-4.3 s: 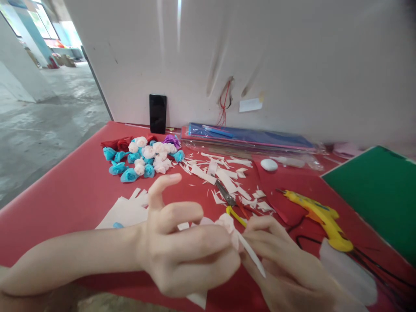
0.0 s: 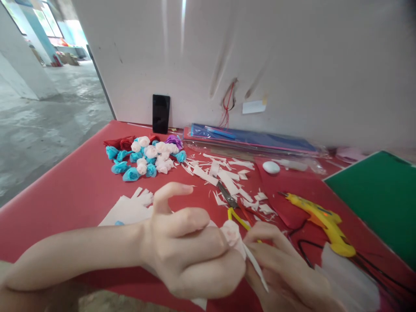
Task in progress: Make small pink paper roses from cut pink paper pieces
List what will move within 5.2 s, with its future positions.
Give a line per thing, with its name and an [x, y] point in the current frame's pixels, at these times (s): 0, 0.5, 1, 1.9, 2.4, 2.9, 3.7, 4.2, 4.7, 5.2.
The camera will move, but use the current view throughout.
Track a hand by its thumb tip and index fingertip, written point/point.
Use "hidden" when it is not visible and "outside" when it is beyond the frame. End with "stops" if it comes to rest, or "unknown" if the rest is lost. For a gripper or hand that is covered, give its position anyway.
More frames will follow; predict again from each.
pale pink paper rose: [231, 234] [231, 241] [231, 255] [246, 261] [243, 264] [237, 264] [232, 264] [232, 273] [231, 264] [233, 266]
right hand: [238, 245]/[237, 255] [249, 256]/[232, 267] [250, 240]/[237, 249] [243, 243]/[235, 242] [240, 243]/[231, 243] [236, 245]/[231, 248] [232, 245]/[231, 251] [231, 259]/[230, 268] [231, 260]/[222, 268] [229, 264]/[221, 264]

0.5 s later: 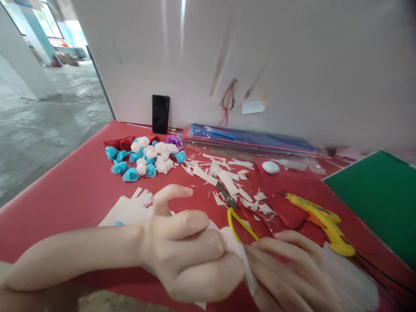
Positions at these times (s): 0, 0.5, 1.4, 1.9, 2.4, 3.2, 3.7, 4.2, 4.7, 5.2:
pale pink paper rose: [230, 241] [230, 255] [245, 260] [242, 263] [236, 264] [231, 264] [231, 272] [230, 264] [232, 265] [221, 263]
right hand: [248, 255]/[232, 266] [249, 240]/[236, 249] [242, 242]/[234, 242] [239, 243]/[231, 242] [235, 244]/[231, 248] [231, 244]/[230, 251] [231, 258]/[229, 268] [231, 260]/[222, 268] [228, 263]/[220, 264] [226, 259]/[224, 270]

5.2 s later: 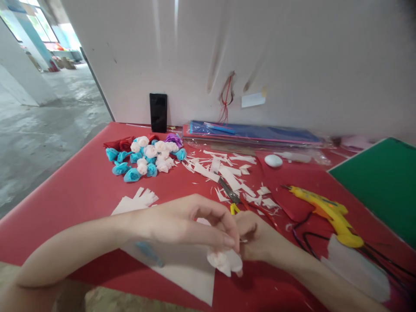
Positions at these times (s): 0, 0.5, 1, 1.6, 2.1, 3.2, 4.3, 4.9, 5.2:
pale pink paper rose: [224, 260] [215, 263] [206, 220] [237, 207] [244, 214] [244, 222] [252, 227] [253, 233] [252, 234]
left hand: [237, 245]/[234, 253] [230, 265]/[224, 269] [235, 223]/[222, 230] [230, 214]/[236, 220] [236, 215]/[229, 221] [224, 220]/[230, 228] [250, 235]/[247, 237] [250, 239]/[250, 247] [247, 238]/[243, 245]
right hand: [230, 256]/[228, 267] [224, 264]/[221, 268] [224, 246]/[226, 255] [232, 224]/[235, 240] [238, 231]/[235, 244] [240, 239]/[240, 256] [243, 245]/[237, 251] [242, 248]/[238, 258] [240, 254]/[239, 270]

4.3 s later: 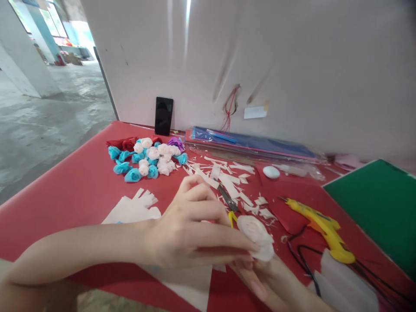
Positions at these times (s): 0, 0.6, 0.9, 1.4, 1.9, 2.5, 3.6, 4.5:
pale pink paper rose: [255, 235] [255, 241] [255, 242] [255, 246] [248, 244] [268, 228] [238, 228] [238, 236]
left hand: [255, 242]/[251, 245] [254, 246]/[254, 254] [251, 245]/[246, 252] [235, 236]/[238, 244] [230, 246]/[234, 249] [247, 234]/[248, 239] [243, 235]/[240, 246] [241, 228]/[236, 232]
right hand: [245, 252]/[237, 258] [244, 255]/[238, 266] [242, 262]/[239, 278] [242, 261]/[237, 289] [237, 263]/[238, 294] [244, 242]/[241, 258] [235, 234]/[226, 246] [240, 230]/[226, 234]

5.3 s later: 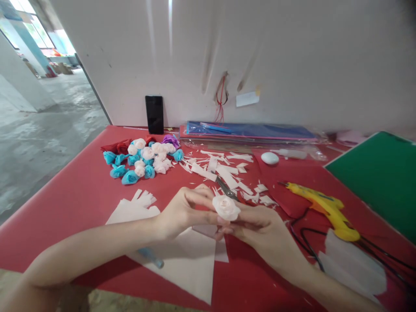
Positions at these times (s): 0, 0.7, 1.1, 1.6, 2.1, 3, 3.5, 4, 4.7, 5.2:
pale pink paper rose: [226, 208] [229, 193] [226, 202] [232, 215] [237, 255] [226, 240] [238, 220] [234, 225] [229, 259] [231, 253]
left hand: [229, 223]/[230, 219] [223, 205]/[232, 219] [229, 216]/[226, 232] [228, 222]/[238, 220] [238, 278]/[251, 253] [233, 224]/[242, 224] unknown
right hand: [217, 224]/[216, 235] [225, 208]/[224, 234] [221, 219]/[219, 241] [232, 218]/[224, 229] [228, 242]/[220, 242] [229, 224]/[215, 225] [234, 215]/[215, 211] [233, 217]/[216, 212] [218, 236]/[202, 234] [215, 233]/[205, 233]

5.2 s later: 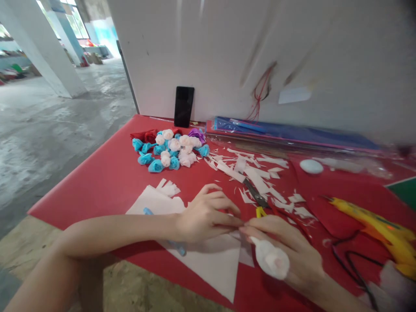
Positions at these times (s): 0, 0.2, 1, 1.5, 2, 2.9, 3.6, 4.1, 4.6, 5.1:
pale pink paper rose: [272, 259] [287, 213] [338, 183] [270, 233] [258, 218] [255, 217] [263, 216] [261, 213] [239, 206] [236, 207]
left hand: [242, 227]/[242, 228] [251, 234]/[255, 233] [224, 192]/[228, 183] [281, 258]/[267, 261] [258, 230]/[259, 240] [253, 228]/[255, 236] [255, 229]/[258, 231] [252, 225]/[250, 230] [167, 187]/[168, 192] [162, 187]/[165, 190]
right hand: [251, 235]/[240, 233] [261, 221]/[251, 229] [310, 200]/[301, 215] [279, 271]/[279, 300] [247, 232]/[243, 251] [249, 227]/[238, 240] [249, 234]/[243, 254] [248, 231]/[240, 245] [234, 222]/[232, 237] [231, 223]/[229, 240]

